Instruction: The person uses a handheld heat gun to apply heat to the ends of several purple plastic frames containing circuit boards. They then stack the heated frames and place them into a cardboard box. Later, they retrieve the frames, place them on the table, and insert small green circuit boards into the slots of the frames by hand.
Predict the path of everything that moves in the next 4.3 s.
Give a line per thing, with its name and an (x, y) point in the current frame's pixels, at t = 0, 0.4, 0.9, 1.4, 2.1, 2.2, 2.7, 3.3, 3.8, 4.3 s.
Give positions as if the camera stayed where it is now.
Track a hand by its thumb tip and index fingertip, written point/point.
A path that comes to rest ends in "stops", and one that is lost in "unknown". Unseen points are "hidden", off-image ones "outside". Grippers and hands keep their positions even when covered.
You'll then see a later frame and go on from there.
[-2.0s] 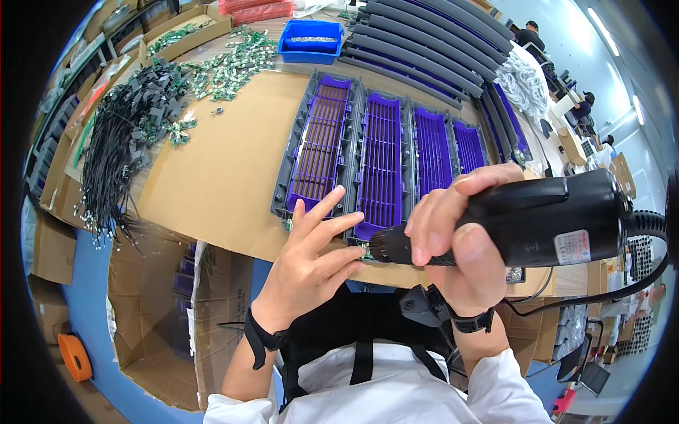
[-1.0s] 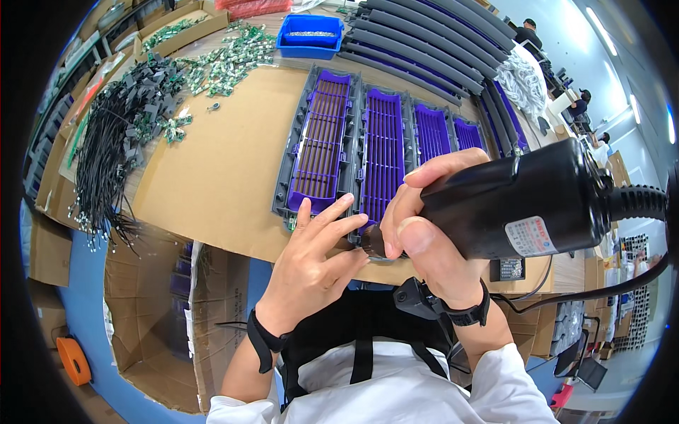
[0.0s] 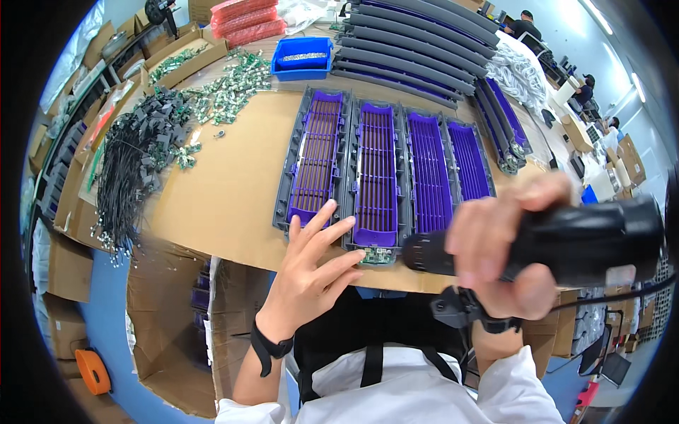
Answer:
black electric screwdriver: (541, 244) (591, 268) (606, 278) (551, 242) (459, 230) (453, 229) (455, 219) (612, 280) (608, 281) (608, 276)
purple and grey grille frame 1: (316, 157) (316, 157) (320, 157) (292, 148) (283, 167) (283, 167) (298, 155) (487, 199) (477, 201) (476, 200)
purple and grey grille frame 2: (376, 178) (376, 178) (376, 178) (376, 178) (346, 170) (335, 169) (322, 142) (313, 162) stops
purple and grey grille frame 3: (429, 180) (429, 180) (429, 180) (429, 180) (398, 180) (389, 178) (363, 170) stops
purple and grey grille frame 4: (471, 170) (471, 170) (471, 170) (471, 170) (488, 168) (477, 166) (428, 172) (413, 182) stops
left hand: (352, 272)/(357, 260) (298, 257)/(303, 229) (286, 255)/(290, 236) (263, 267)/(263, 250) (273, 283)/(265, 268) (273, 282)/(266, 268) (289, 292)/(282, 277) (457, 292)/(466, 276) (449, 285)/(459, 273) (441, 283)/(455, 275)
right hand: (522, 288)/(521, 172) (608, 272)/(607, 224) (610, 274)/(615, 241) (546, 226)/(533, 212) (437, 222)/(440, 219) (429, 222)/(432, 218) (440, 213)/(428, 206) (626, 265)/(618, 240) (622, 281)/(618, 250) (615, 274)/(613, 244)

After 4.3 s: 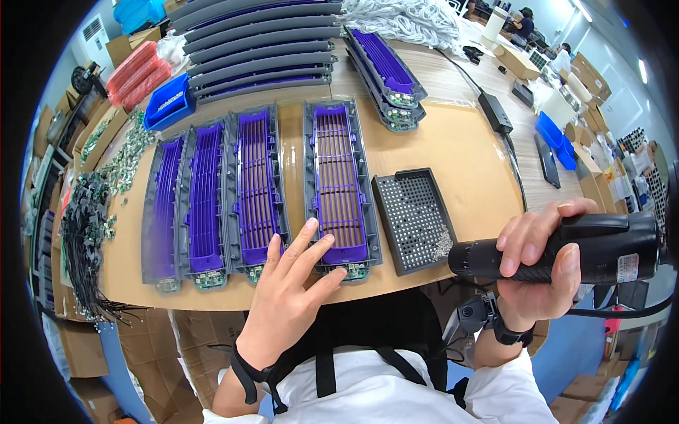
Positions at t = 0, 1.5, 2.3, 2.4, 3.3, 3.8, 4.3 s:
black electric screwdriver: (560, 252) (523, 210) (502, 256) (501, 255) (479, 255) (475, 234) (505, 248)
left hand: (331, 288)/(339, 277) (331, 286)/(349, 280) (342, 285)/(350, 279) (342, 285)/(350, 278) (345, 288)/(351, 275) (344, 287)/(351, 275) (339, 285)/(339, 281)
right hand: (571, 252)/(565, 189) (470, 203)/(485, 172) (477, 272)/(474, 203) (474, 271)/(472, 203) (423, 271)/(449, 204) (391, 274)/(401, 213) (461, 292)/(456, 195)

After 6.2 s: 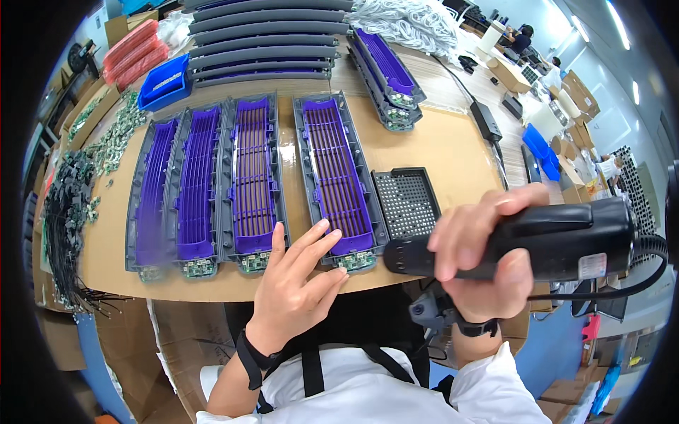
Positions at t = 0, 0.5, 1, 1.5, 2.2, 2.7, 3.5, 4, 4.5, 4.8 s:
black electric screwdriver: (520, 246) (452, 235) (427, 220) (531, 214) (509, 196) (519, 189) stops
purple and grey grille frame 1: (335, 177) (335, 177) (335, 177) (335, 177) (335, 177) (335, 177) (340, 176) (255, 165) (267, 156) (219, 141)
purple and grey grille frame 2: (152, 196) (152, 196) (152, 196) (152, 196) (152, 196) (152, 196) (151, 191) (186, 175) (190, 167) (176, 158)
purple and grey grille frame 4: (254, 180) (254, 180) (254, 180) (254, 180) (254, 180) (254, 180) (254, 180) (254, 180) (278, 261) (231, 269)
left hand: (338, 278)/(337, 279) (341, 276)/(335, 279) (340, 278)/(333, 281) (335, 277)/(334, 278) (332, 277)/(332, 277) (285, 305)/(283, 286) (140, 219)/(140, 218) (172, 206)/(169, 203) (189, 200)/(176, 168) (190, 188)/(184, 160)
right hand: (519, 254)/(501, 187) (371, 253)/(402, 190) (329, 256)/(358, 210) (558, 191)/(523, 153) (510, 177)/(508, 182) (471, 207)/(489, 173) (360, 170)/(377, 172) (271, 169)/(293, 176) (277, 164)/(286, 154) (234, 156)/(244, 138)

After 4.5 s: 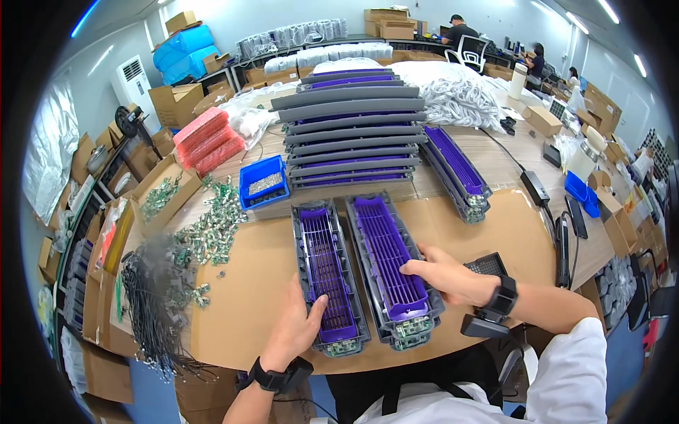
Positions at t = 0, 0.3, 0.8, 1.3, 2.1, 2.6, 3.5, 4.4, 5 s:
purple and grey grille frame 1: (389, 263) (356, 256) (341, 265) (341, 257) (510, 133) (464, 141) (462, 140) (461, 132) (457, 125)
purple and grey grille frame 2: (327, 273) (314, 267) hidden hidden hidden hidden hidden hidden hidden
purple and grey grille frame 4: (405, 337) (378, 348) hidden hidden hidden hidden hidden hidden hidden
short stack of purple and grey frames: (456, 171) (456, 171) (456, 171) (456, 171) (456, 171) (456, 171) (453, 202) (452, 168) (444, 150)
left hand: (325, 297)/(303, 270) (328, 290)/(311, 264) (314, 274)/(311, 268) (324, 282)/(320, 266) (500, 134)/(482, 139) (449, 140)/(434, 148) (456, 137)/(458, 159) (464, 140)/(469, 147) (467, 133)/(469, 140)
right hand: (401, 270)/(398, 257) (373, 269)/(370, 250) (365, 282)/(357, 275) (367, 287)/(357, 243) (529, 147)/(506, 139) (498, 134)/(470, 147) (485, 143)/(456, 151) (501, 154)/(487, 171) (507, 148)/(500, 151)

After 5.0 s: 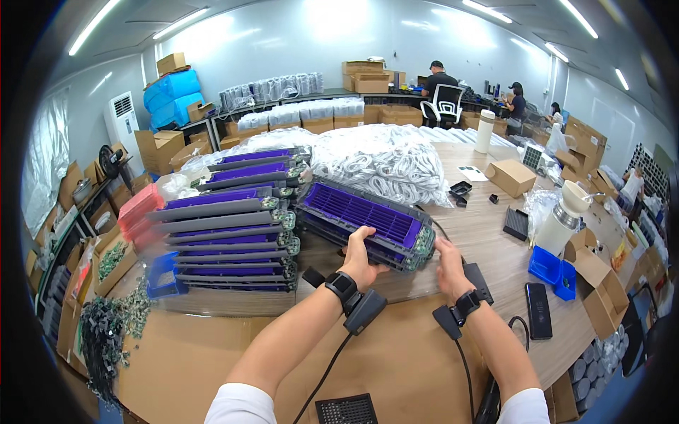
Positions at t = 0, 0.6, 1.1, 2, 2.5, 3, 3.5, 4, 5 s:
purple and grey grille frame 1: (363, 215) (364, 215) (362, 210) (367, 188) (362, 188) (363, 189) (369, 184) (370, 181) (362, 179)
short stack of purple and grey frames: (352, 244) (362, 238) (360, 239) (367, 221) (367, 221) (367, 221) (371, 219) (372, 217) (364, 219)
left hand: (370, 228)/(380, 232) (366, 209)/(377, 224) (369, 208)/(370, 220) (386, 188)/(377, 202) (362, 199)/(348, 209) (334, 213)/(336, 222) (342, 212)/(337, 220) (339, 215)/(318, 219) (330, 223)/(298, 217)
right hand: (437, 235)/(434, 235) (428, 218)/(422, 228) (427, 222)/(423, 226) (431, 211)/(426, 223) (421, 185)/(422, 189) (426, 187)/(425, 189) (434, 189)/(433, 188) (432, 187)/(427, 192) (423, 181)/(422, 188)

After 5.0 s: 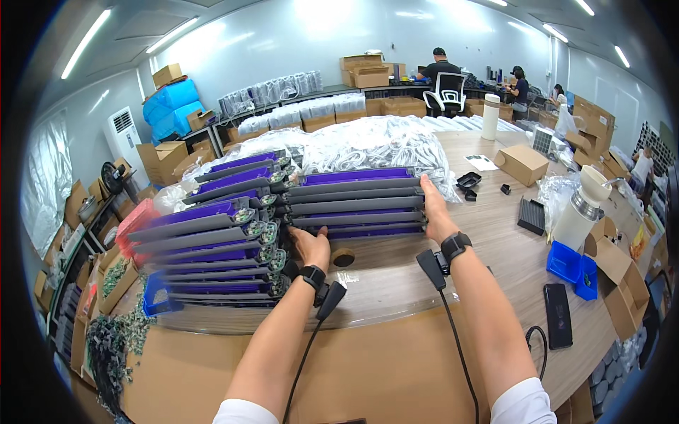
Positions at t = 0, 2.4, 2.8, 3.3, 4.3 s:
right hand: (424, 176)/(425, 183) outside outside outside outside

